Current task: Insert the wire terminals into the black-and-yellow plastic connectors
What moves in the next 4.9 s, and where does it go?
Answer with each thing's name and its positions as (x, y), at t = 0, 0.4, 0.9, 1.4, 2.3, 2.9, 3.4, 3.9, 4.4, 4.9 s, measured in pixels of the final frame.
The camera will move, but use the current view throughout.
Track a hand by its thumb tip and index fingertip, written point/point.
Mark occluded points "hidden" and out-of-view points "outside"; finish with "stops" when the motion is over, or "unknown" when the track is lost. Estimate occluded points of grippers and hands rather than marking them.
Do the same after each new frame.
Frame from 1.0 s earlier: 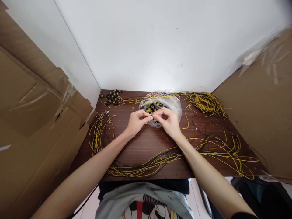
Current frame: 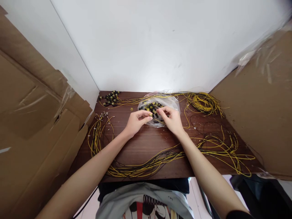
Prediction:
right hand: (159, 110)/(156, 112) (157, 117)/(154, 115) (156, 118)/(152, 109) (157, 117)/(152, 114) (153, 116)/(148, 111) (156, 113)/(154, 112) (156, 113)/(156, 113) (156, 113)/(153, 112) (153, 115)/(150, 114) (153, 116)/(150, 116)

